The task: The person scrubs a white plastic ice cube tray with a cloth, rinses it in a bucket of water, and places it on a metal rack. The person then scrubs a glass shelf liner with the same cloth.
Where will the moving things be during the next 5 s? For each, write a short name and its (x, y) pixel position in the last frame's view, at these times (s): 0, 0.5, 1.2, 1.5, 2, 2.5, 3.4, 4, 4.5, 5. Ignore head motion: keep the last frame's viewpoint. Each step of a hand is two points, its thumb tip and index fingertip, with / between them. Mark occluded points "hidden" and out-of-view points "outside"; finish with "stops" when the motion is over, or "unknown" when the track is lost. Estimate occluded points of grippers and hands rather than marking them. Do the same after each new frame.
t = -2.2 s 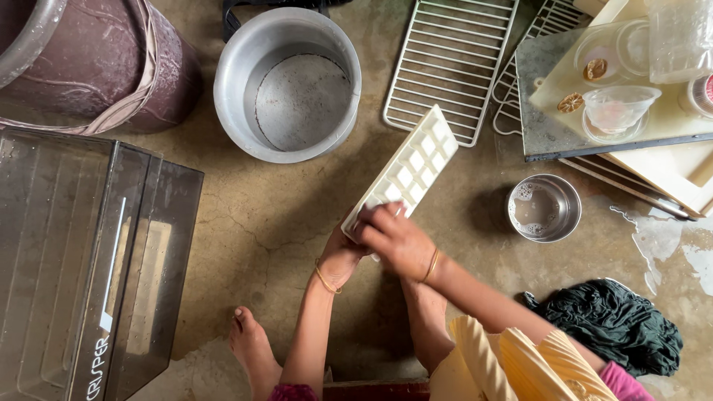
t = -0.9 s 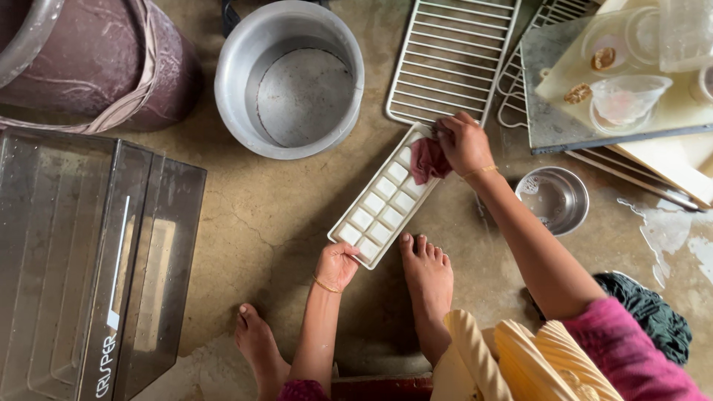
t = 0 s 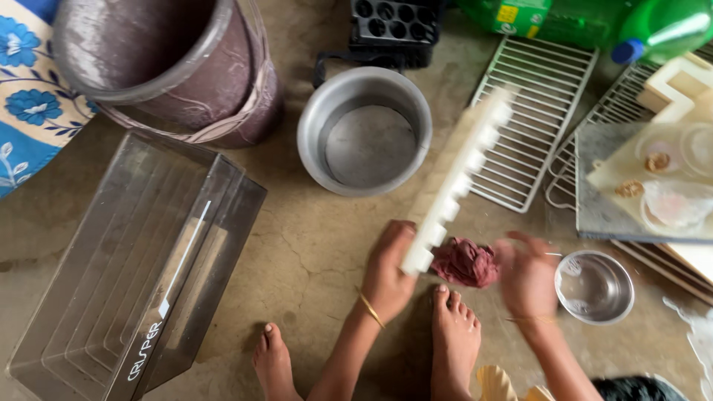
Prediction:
white plastic ice cube tray: (459, 180) (480, 198) (466, 187) (469, 178) (473, 165) (476, 155) (523, 85) (474, 128) (453, 139) (470, 144)
left hand: (420, 259)/(419, 239) (377, 171)/(388, 156) (424, 81)/(431, 86) (362, 108)/(365, 119) (400, 91)/(410, 101) (459, 118)/(453, 132) (403, 135)/(412, 145) (379, 109)/(410, 133) (392, 137)/(407, 139) (358, 122)/(384, 126)
right hand: (494, 242)/(497, 234) (511, 193)/(476, 194) (494, 177)/(465, 179) (497, 172)/(470, 171) (500, 162)/(470, 160) (500, 156)/(479, 151) (502, 126)/(498, 101) (497, 134)/(481, 105) (391, 223)/(396, 162) (551, 160)/(546, 121)

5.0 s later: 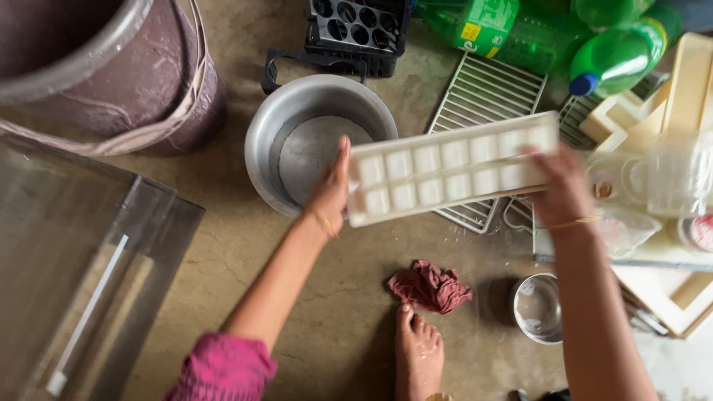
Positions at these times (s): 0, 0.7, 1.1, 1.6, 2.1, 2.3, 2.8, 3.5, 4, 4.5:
white plastic ice cube tray: (452, 169) (512, 167) (540, 159) (447, 170) (274, 130) (283, 144) (302, 158) (295, 139) (256, 117) (364, 111)
left hand: (337, 139)/(364, 145) (606, 119)/(601, 122) (591, 161)/(586, 119) (366, 98)/(385, 108) (249, 127)/(241, 103) (258, 144)/(243, 121) (276, 140)/(272, 122) (249, 125)/(250, 80) (183, 149)/(162, 117) (289, 195)/(298, 157)
right hand: (530, 189)/(526, 150) (621, 134)/(604, 123) (631, 167)/(628, 144) (499, 230)/(499, 216) (366, 170)/(364, 163) (388, 139)/(380, 143) (327, 103)/(322, 117) (290, 66)/(281, 83) (346, 141)/(337, 111) (407, 23)/outside

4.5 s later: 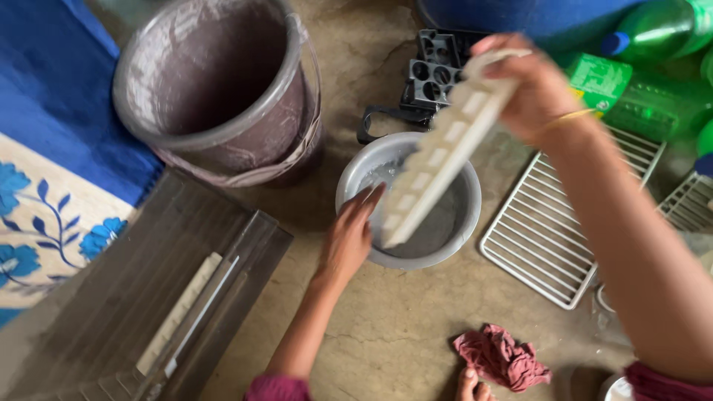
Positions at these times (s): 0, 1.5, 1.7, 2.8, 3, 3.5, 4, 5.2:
white plastic ice cube tray: (448, 150) (439, 166) (431, 176) (352, 201) (358, 194) (365, 198) (372, 179) (377, 164)
left hand: (367, 223)/(378, 189) (457, 112)/(461, 106) (473, 163)/(445, 125) (350, 231)/(327, 159) (336, 197)/(331, 158) (351, 228)/(328, 155) (351, 223)/(341, 133) (368, 189)/(362, 102)
right hand: (498, 72)/(482, 50) (472, 127)/(460, 86) (478, 119)/(467, 88) (385, 155)/(365, 161) (319, 206)/(329, 169) (453, 176)/(441, 177) (373, 119)/(381, 135) (444, 269)/(439, 256)

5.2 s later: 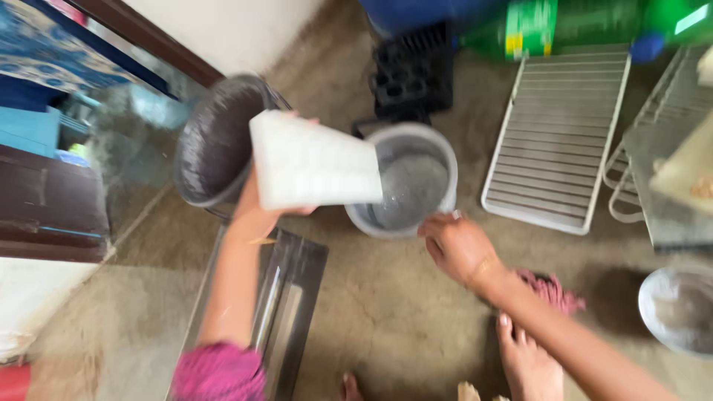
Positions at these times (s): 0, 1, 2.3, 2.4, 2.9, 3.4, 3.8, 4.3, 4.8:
white plastic ice cube tray: (316, 164) (321, 216) (211, 326) (203, 345) (262, 301) stops
glass shelf with black edge: (674, 184) (674, 184) (674, 184) (674, 184) (674, 184) (674, 184) outside outside outside
clear ribbed plastic cup: hidden hidden outside outside outside outside outside outside (706, 79)
small clear plastic cup: hidden hidden (666, 164) (666, 164) (666, 164) (666, 164) (666, 164) (666, 164) (688, 177)
small clear dish with white centre: hidden hidden (640, 124) (640, 124) (640, 124) (640, 124) (640, 124) (640, 124) (650, 139)
left hand: (317, 186)/(294, 117) (223, 232)/(235, 204) (209, 341)/(216, 333) (212, 338)/(218, 331) (196, 330)/(198, 324) unknown
right hand: (430, 237)/(423, 226) (419, 241)/(426, 217) (495, 265)/(487, 263) (504, 265)/(495, 263) (627, 235)/(609, 225) outside/(691, 195) outside outside outside

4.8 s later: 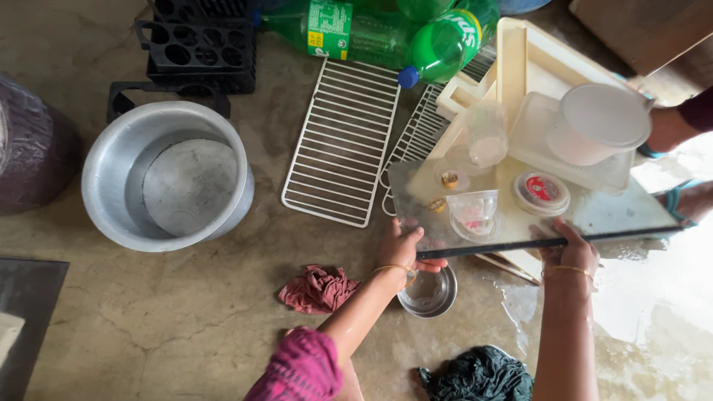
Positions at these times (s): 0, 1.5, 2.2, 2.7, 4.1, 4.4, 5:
maroon cloth: (317, 290) (317, 290) (317, 290) (317, 290) (347, 256) (423, 342) (438, 305)
glass shelf with black edge: (524, 206) outside outside outside (199, 387) (223, 350) (260, 308)
small round container with red label: (541, 192) (485, 208) stops
round tub with white lid: (597, 123) (544, 280) stops
clear ribbed plastic cup: (486, 134) (460, 172) stops
clear rectangular plastic box: (568, 145) (544, 179) (544, 179) (544, 179) (544, 179) (544, 179) hidden
small clear plastic cup: (472, 214) (333, 232) stops
small clear dish with white centre: (452, 176) (399, 243) stops
left hand: (421, 228)/(414, 221) (426, 322)/(435, 321) (248, 340)/(259, 312) outside outside outside (169, 369)/(168, 382)
right hand: (559, 221)/(561, 220) (612, 342)/(608, 343) (427, 329)/(426, 302) (362, 259)/(347, 264) (351, 257)/(345, 243) (421, 328)/(418, 316) (440, 299)/(445, 291)

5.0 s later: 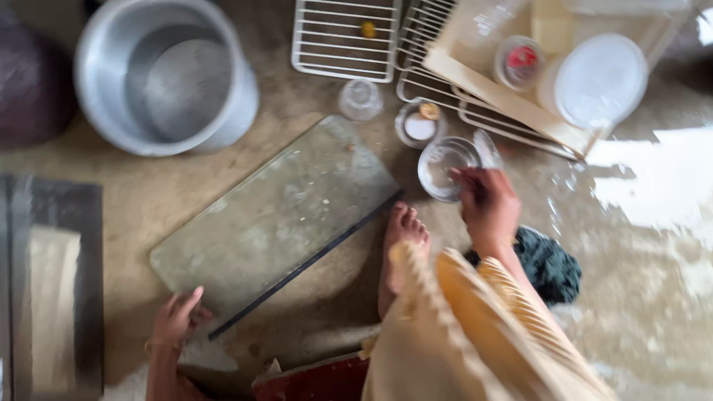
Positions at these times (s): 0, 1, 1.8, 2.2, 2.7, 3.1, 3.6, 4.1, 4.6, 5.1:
maroon cloth: (468, 189) (425, 154) (241, 266) (257, 249) (283, 221) (239, 200) (196, 221) (162, 239) (212, 264) (251, 293)
glass shelf with black edge: (278, 228) (301, 215) (293, 212) (297, 212) (302, 210) (304, 211) (246, 235) (247, 246) (291, 208) (301, 215)
left hand: (199, 290)/(201, 302) (224, 275)/(207, 291) (216, 286)/(195, 267) (218, 287)/(198, 267) (223, 293)/(197, 278) (229, 299)/(207, 280) (216, 355)/(213, 349) (219, 297)/(192, 296) (220, 298)/(199, 281) (215, 302)/(201, 287)
right hand: (468, 187)/(472, 178) (433, 161)/(431, 147) (256, 263)/(257, 257) (273, 251)/(279, 246) (303, 208)/(308, 199) (257, 198)/(257, 190) (224, 292)/(208, 284) (202, 222)/(199, 216) (242, 260)/(240, 259) (272, 300)/(265, 295)

